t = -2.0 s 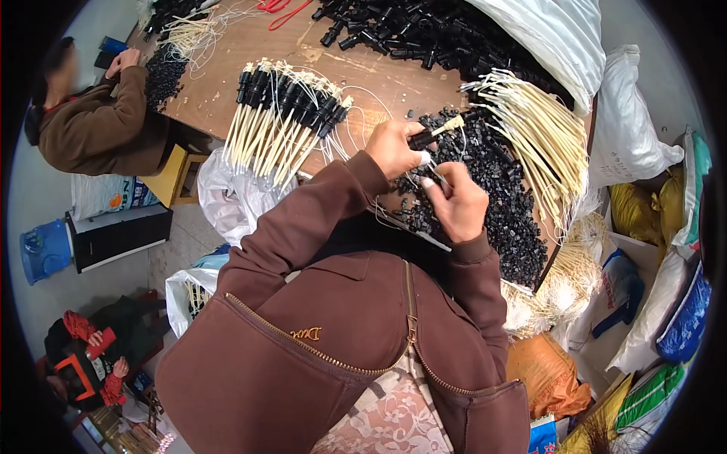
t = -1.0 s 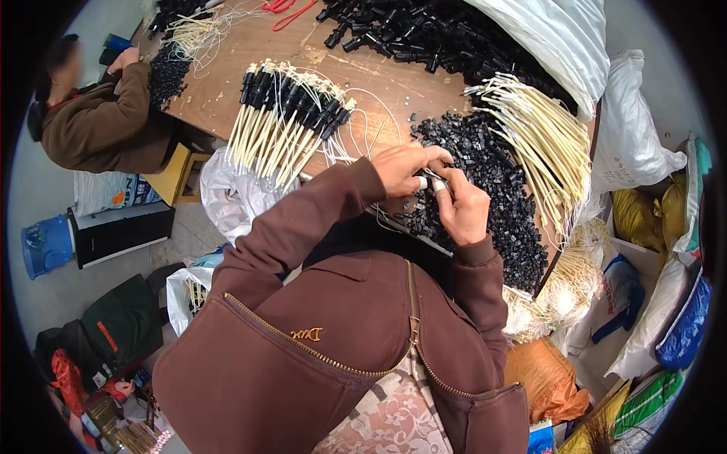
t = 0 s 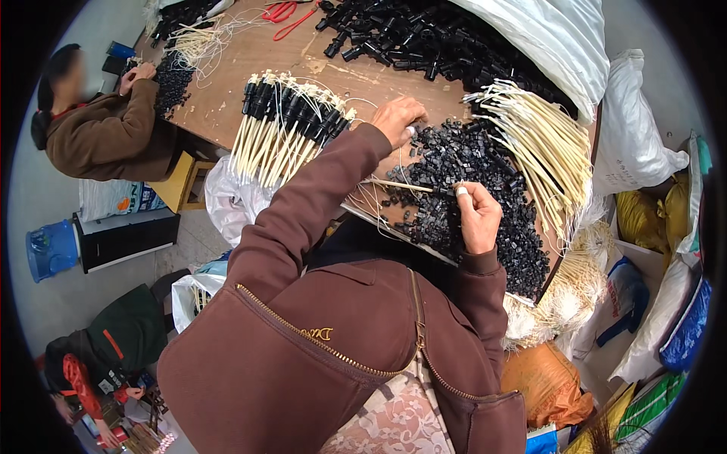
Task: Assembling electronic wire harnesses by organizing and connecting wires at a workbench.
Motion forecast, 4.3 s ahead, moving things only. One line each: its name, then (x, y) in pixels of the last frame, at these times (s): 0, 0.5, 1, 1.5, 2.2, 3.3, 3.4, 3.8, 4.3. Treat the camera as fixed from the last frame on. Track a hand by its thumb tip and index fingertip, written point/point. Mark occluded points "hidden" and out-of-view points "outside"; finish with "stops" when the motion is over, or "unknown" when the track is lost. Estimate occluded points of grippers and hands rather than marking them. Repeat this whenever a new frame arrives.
cream stick with black sleeve and white wire: (423, 188) (441, 192) (428, 186) (426, 172) (336, 206) (245, 414) (245, 415) (229, 362) (183, 165)
small black clip: (416, 124) (441, 167) (444, 181) hidden hidden hidden hidden hidden hidden
left hand: (408, 125)/(422, 121) (435, 168)/(443, 165) (434, 184)/(442, 182) (430, 175)/(444, 174) (348, 215)/(354, 210) (269, 415)/(268, 419) (270, 416)/(269, 419) (232, 364)/(226, 362) (203, 157)/(197, 145)
right hand: (461, 191)/(455, 188) (461, 190)/(457, 187) (450, 196)/(449, 188) (460, 201)/(458, 194) (370, 226)/(373, 221) (279, 428)/(287, 424) (280, 429)/(289, 424) (272, 401)/(266, 397) (269, 286)/(261, 278)

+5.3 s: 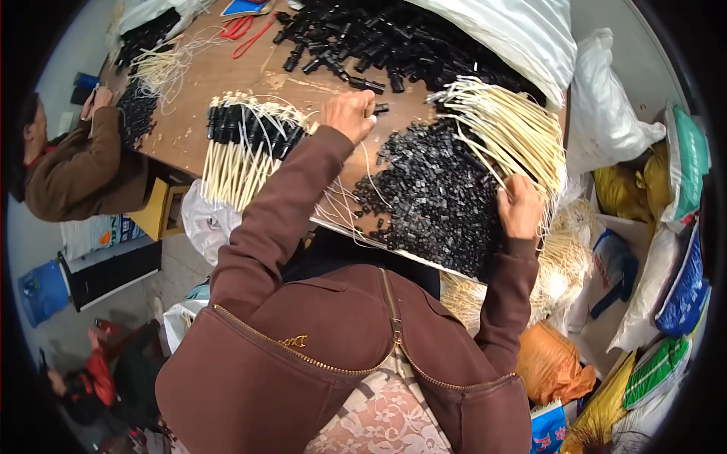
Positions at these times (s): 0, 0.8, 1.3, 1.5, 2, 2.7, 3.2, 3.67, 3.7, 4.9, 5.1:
cream stick with white wire: (486, 162) (407, 181) (383, 191) (346, 170) (350, 190) (348, 212) (364, 218) (369, 213) (370, 213) (363, 214) (348, 212)
black plastic sleeve: (374, 109) (360, 152) (381, 191) (358, 160) (363, 188) (371, 211) (386, 219) (390, 214) (391, 214) (385, 216) (369, 215)
small black clip: hidden hidden hidden hidden hidden hidden hidden (370, 167) (370, 169) (402, 219) hidden
left hand: (364, 117)/(370, 113) (359, 161)/(374, 148) (376, 187)/(386, 184) (353, 182)/(363, 175) (351, 194)/(372, 180) (363, 208)/(377, 199) (338, 172)/(347, 164) (362, 170)/(376, 165) (364, 173)/(378, 168) (371, 218)/(387, 211) (359, 219)/(377, 207)
right hand: (501, 187)/(504, 178) (433, 204)/(432, 191) (428, 202)/(432, 191) (412, 208)/(416, 204) (398, 209)/(397, 202) (384, 216)/(379, 204) (399, 215)/(395, 213) (404, 212)/(399, 212) (406, 212)/(401, 211) (405, 229)/(404, 217) (393, 235)/(388, 221)

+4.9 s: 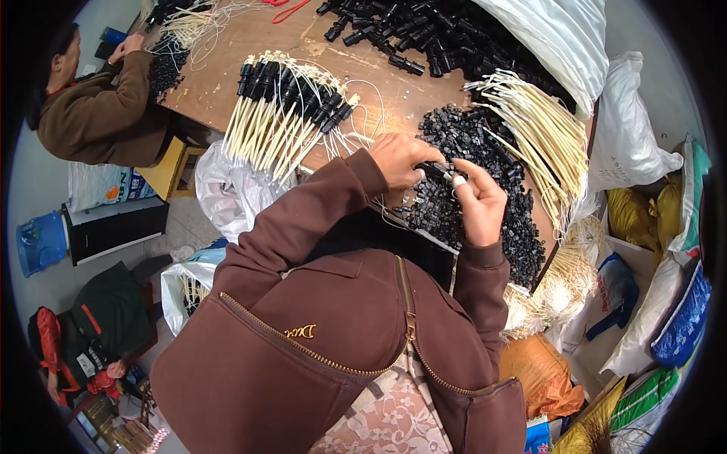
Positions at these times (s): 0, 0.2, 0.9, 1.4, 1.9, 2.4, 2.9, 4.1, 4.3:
cream stick with white wire: (407, 161) (392, 156) (355, 165) (246, 101) hidden hidden hidden hidden hidden
black plastic sleeve: (429, 167) (413, 162) (381, 181) (259, 81) hidden hidden hidden hidden hidden
cream stick with white wire: (509, 148) (509, 148) (509, 148) (509, 148) (525, 149) (457, 153) (405, 164) (382, 149) (386, 153)
black plastic sleeve: (407, 65) (407, 65) (407, 65) (407, 65) (408, 64) (415, 118) (436, 180) (417, 153) (421, 162)
left hand: (413, 168)/(430, 163) (401, 166)/(421, 157) (370, 178)/(380, 173) (289, 97)/(291, 79) (412, 64)/(424, 55) (408, 126)/(429, 120) (439, 176)/(455, 170) (396, 153)/(420, 145) (397, 161)/(422, 154)
right hand: (449, 182)/(450, 169) (436, 186)/(434, 169) (399, 191)/(399, 174) (383, 187)/(379, 167) (547, 159)/(549, 153) (470, 166)/(469, 151) (461, 187)/(463, 179) (445, 180)/(443, 168) (440, 182)/(438, 169)

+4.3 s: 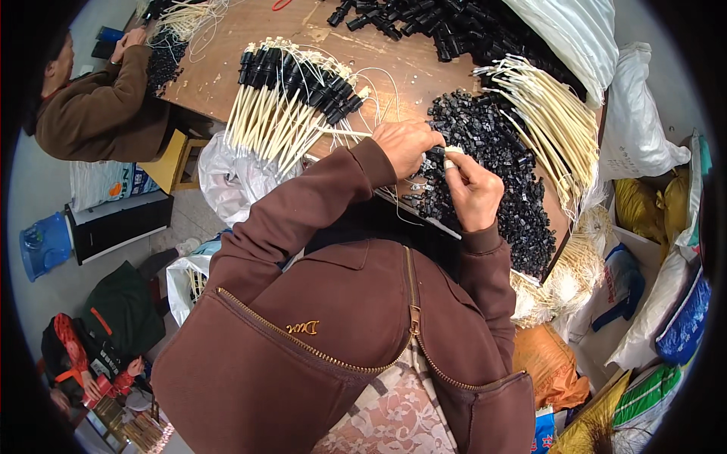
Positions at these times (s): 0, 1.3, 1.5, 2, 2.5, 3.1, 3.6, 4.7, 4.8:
cream stick with white wire: (395, 141) (432, 149) (429, 152) (413, 158) (400, 150) (401, 187) (386, 147) (402, 157) (404, 159)
black plastic sleeve: (432, 149) (457, 157) (457, 162) (441, 160) (426, 148) (439, 197) (411, 136) (438, 162) (440, 164)
small black clip: hidden hidden (434, 102) (447, 158) hidden hidden hidden hidden hidden
left hand: (409, 149)/(435, 141) (404, 98)/(419, 91) (425, 108)/(439, 104) (437, 159)/(447, 155) (434, 154)/(447, 148) (429, 187)/(450, 179) (413, 152)/(426, 141) (422, 166)/(446, 157) (422, 170)/(446, 160)
right hand: (455, 170)/(453, 158) (475, 161)/(466, 158) (472, 162)/(464, 160) (459, 166)/(456, 159) (465, 174)/(466, 160) (511, 172)/(514, 157) (515, 197)/(511, 181) (458, 182)/(459, 172) (456, 184)/(456, 173)

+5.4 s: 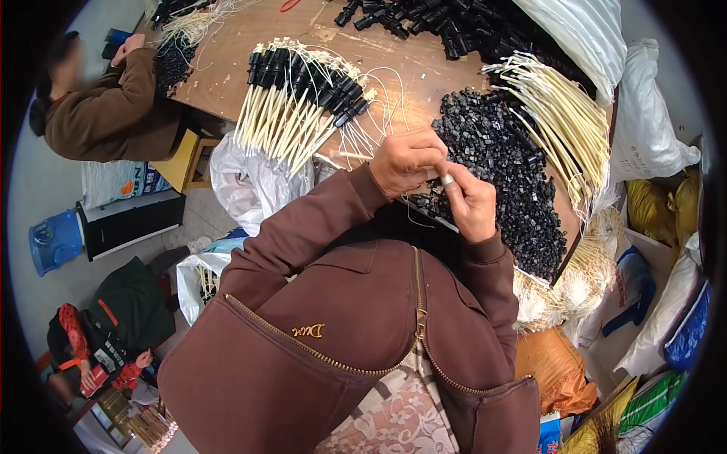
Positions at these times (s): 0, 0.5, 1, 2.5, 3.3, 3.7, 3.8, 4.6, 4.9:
cream stick with white wire: (404, 167) (417, 146) (430, 159) (413, 142) (380, 153) (274, 131) (233, 130) hidden hidden
black plastic sleeve: (434, 174) (446, 152) (458, 166) (451, 150) (418, 162) (297, 118) (251, 108) hidden hidden
bundle of cream sticks with black sleeves: (298, 103) (298, 103) (298, 103) (298, 103) (298, 103) (298, 103) (298, 103) (285, 96) (276, 91)
small black clip: hidden hidden (408, 91) (471, 159) hidden hidden hidden hidden hidden
left hand: (438, 170)/(443, 170) (447, 157)/(453, 153) (406, 99)/(420, 94) (447, 136)/(468, 118) (408, 160)/(426, 148) (294, 124)/(293, 111) (260, 114)/(255, 97) (184, 112)/(173, 83) (175, 108)/(165, 84)
right hand: (447, 180)/(443, 170) (457, 164)/(450, 155) (474, 165)/(469, 161) (475, 156)/(472, 150) (440, 174)/(438, 154) (425, 143)/(432, 125) (393, 142)/(395, 117) (219, 115)/(245, 85) (225, 100)/(248, 74)

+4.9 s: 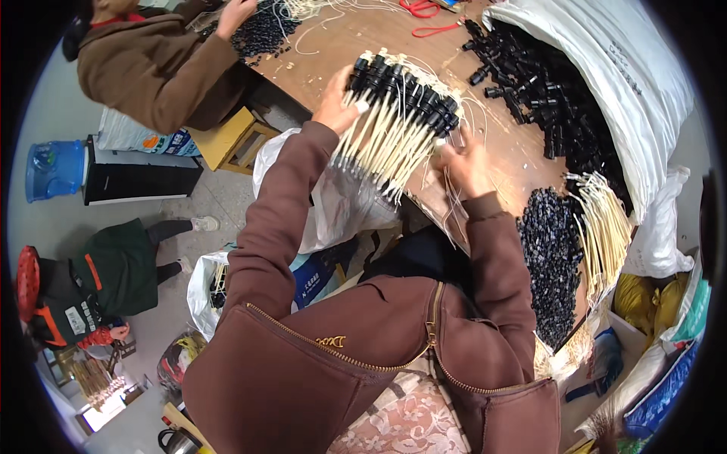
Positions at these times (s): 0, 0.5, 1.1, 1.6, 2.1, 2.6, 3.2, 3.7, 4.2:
left hand: (352, 107)/(351, 67) (495, 177)/(522, 166) (500, 210)/(515, 210) (524, 210)/(526, 206) (526, 204)/(530, 199) (483, 218)/(500, 211) (493, 212)/(521, 195) (493, 215)/(517, 205) (598, 213)/(615, 209)
right hand: (443, 148)/(463, 130) (476, 210)/(481, 205) (513, 231)/(515, 220) (532, 227)/(536, 212) (530, 217)/(531, 204) (510, 196)/(512, 184) (529, 204)/(532, 197) (555, 238)/(557, 231) (625, 269)/(627, 265)

